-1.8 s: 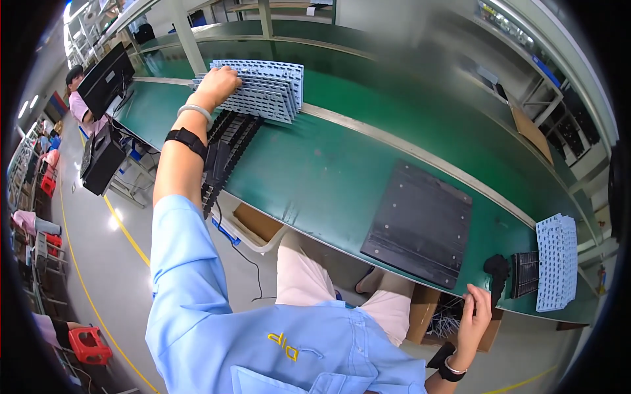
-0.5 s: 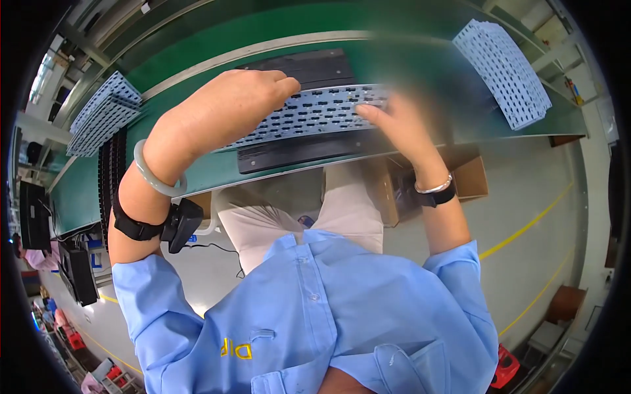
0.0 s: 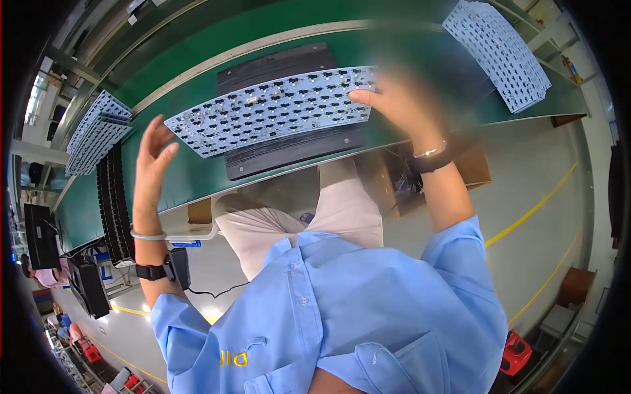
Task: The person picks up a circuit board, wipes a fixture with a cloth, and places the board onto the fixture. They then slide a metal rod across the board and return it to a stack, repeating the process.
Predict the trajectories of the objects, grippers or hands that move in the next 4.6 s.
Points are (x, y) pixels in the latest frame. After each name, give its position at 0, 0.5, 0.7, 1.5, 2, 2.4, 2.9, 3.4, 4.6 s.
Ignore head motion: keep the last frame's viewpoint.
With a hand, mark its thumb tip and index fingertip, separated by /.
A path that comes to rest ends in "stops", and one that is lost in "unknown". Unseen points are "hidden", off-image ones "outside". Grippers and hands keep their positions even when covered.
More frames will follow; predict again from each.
light blue keyboard circuit board: (271, 109) (265, 117) (268, 108) (239, 72) (221, 74) (230, 79) (247, 88) (244, 96) (241, 100)
long thin rod-like strip: hidden hidden hidden (291, 139) (372, 145) (492, 193) hidden hidden hidden
left hand: (177, 142)/(169, 118) (198, 151)/(196, 144) (201, 136)/(201, 130) (170, 132)/(173, 122) (170, 143)/(173, 132) (169, 142)/(172, 130) (169, 144)/(169, 135) (173, 139)/(172, 132) (176, 135)/(177, 126)
right hand: (354, 96)/(349, 86) (352, 96)/(353, 87) (348, 89)/(349, 86) (373, 95)/(375, 90) (476, 145)/(475, 144) (549, 229)/(549, 227) (379, 66)/(381, 51) (343, 74)/(345, 72) (350, 76)/(356, 76)

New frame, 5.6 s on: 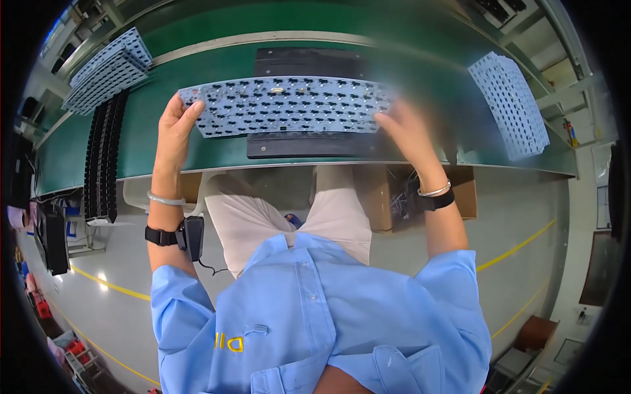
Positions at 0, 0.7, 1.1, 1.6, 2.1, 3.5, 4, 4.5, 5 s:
light blue keyboard circuit board: (288, 105) (290, 98) (288, 105) (291, 102) (289, 97) (222, 66) (216, 62) (210, 70) (222, 74)
black cloth: (430, 130) (430, 130) (430, 130) (430, 130) (430, 130) (430, 130) (358, 132) (262, 143) (384, 129)
left hand: (201, 101)/(203, 89) (219, 91)/(222, 87) (198, 103)/(198, 92) (204, 98)/(204, 92) (213, 87)/(216, 89) (157, 121)/(166, 109) (161, 120)/(166, 111) (159, 125)/(163, 114) (158, 127)/(163, 117)
right hand: (378, 114)/(383, 99) (368, 107)/(372, 110) (378, 117)/(385, 121) (379, 119)/(390, 119) (369, 102)/(371, 101) (472, 171)/(474, 160) (431, 112)/(424, 100) (264, 135)/(251, 133) (400, 145)/(390, 142)

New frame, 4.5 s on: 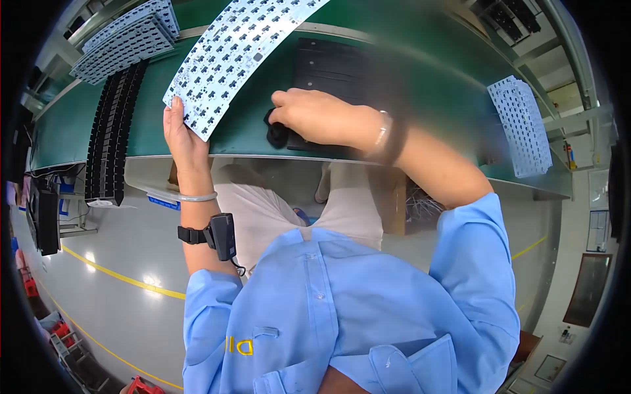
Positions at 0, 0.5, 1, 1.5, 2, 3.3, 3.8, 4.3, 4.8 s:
light blue keyboard circuit board: (237, 49) (245, 56) (243, 58) (244, 62) (238, 65) (322, 104) (520, 106) (508, 103) (505, 102)
black cloth: (277, 132) (404, 129) (469, 179) (463, 205) hidden (396, 87) stops
left hand: (174, 101)/(180, 89) (173, 102)/(179, 93) (172, 99)/(177, 90) (173, 99)/(177, 93) (166, 101)/(170, 94) (197, 71)/(203, 54) (178, 88)/(175, 78) unknown
right hand: (289, 121)/(276, 118) (421, 146)/(412, 142) (483, 182)/(478, 182) (472, 198)/(467, 194) (440, 217)/(439, 211) (375, 109)/(380, 95) (531, 112)/(536, 107) (515, 107)/(519, 105) (511, 101)/(514, 99)

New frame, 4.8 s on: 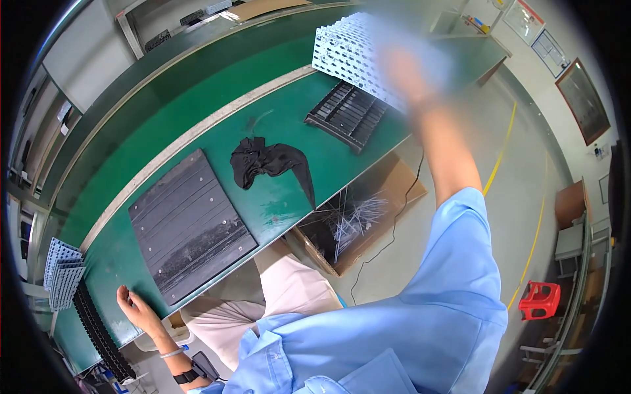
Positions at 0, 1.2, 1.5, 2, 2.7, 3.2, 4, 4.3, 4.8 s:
light blue keyboard circuit board: (375, 65) (396, 82) stops
light blue keyboard circuit board: hidden hidden (71, 309) (72, 298) (68, 292) (64, 257) (214, 256) (207, 255) (209, 268)
black cloth: (266, 161) (271, 155) (292, 156) (296, 153) stops
left hand: (129, 294)/(121, 286) (147, 291)/(137, 286) (113, 303)/(107, 297) (67, 303)/(59, 293) (55, 301)/(55, 296) (52, 293)/(45, 275) (158, 270)/(142, 238) (144, 293)/(130, 274) (167, 304)/(165, 298)
right hand: (379, 60)/(382, 53) (258, 171)/(252, 152) (302, 163)/(284, 161) (268, 241)/(254, 235) (273, 244)/(255, 243) (264, 239)/(252, 229) (278, 216)/(275, 211) (277, 213)/(277, 211) (276, 211)/(277, 209)

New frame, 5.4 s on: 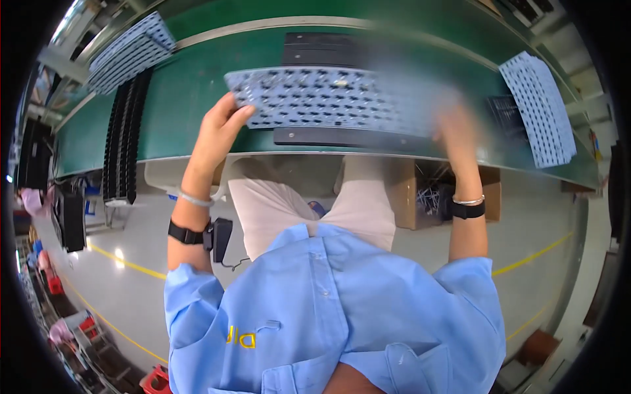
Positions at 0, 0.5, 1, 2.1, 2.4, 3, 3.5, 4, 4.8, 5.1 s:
light blue keyboard circuit board: (335, 99) (338, 100) (336, 73) (292, 37) (334, 68) (339, 80) (332, 84) (318, 83) (336, 77) (336, 78)
left hand: (251, 108)/(251, 106) (265, 100)/(255, 104) (236, 80)/(243, 77) (202, 98)/(207, 88) (222, 100)/(223, 88) (233, 99)/(233, 96) (237, 97)/(235, 98) (233, 96)/(234, 94) (244, 73)/(244, 63) (250, 70)/(254, 68)
right hand: (435, 111)/(433, 111) (418, 102)/(425, 107) (434, 100)/(428, 102) (540, 224)/(541, 223) (467, 110)/(467, 94) (435, 99)/(437, 106) (432, 105)/(434, 109) (427, 104)/(426, 102) (421, 84)/(427, 89) (411, 80)/(412, 83)

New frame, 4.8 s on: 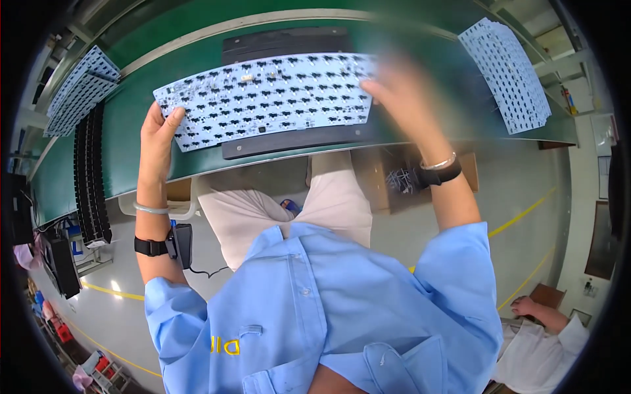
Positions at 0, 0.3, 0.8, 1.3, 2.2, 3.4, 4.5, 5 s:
light blue keyboard circuit board: (266, 98) (270, 96) (182, 71) (170, 78) (254, 55) (494, 62) (489, 80) (489, 80)
black cloth: hidden hidden hidden (209, 151) (419, 100) (419, 100) (419, 100) hidden
left hand: (184, 107)/(184, 95) (190, 100)/(195, 95) (132, 130)/(136, 120) (128, 138)/(129, 128) (141, 105)/(142, 89) (145, 129)/(142, 120) (175, 131)/(170, 122) (163, 141)/(159, 133)
right hand: (360, 84)/(367, 88) (350, 80)/(354, 82) (399, 85)/(400, 65) (227, 143)/(216, 140) (446, 88)/(450, 62) (505, 70)/(508, 67) (502, 68)/(505, 54) (109, 78)/(109, 72)

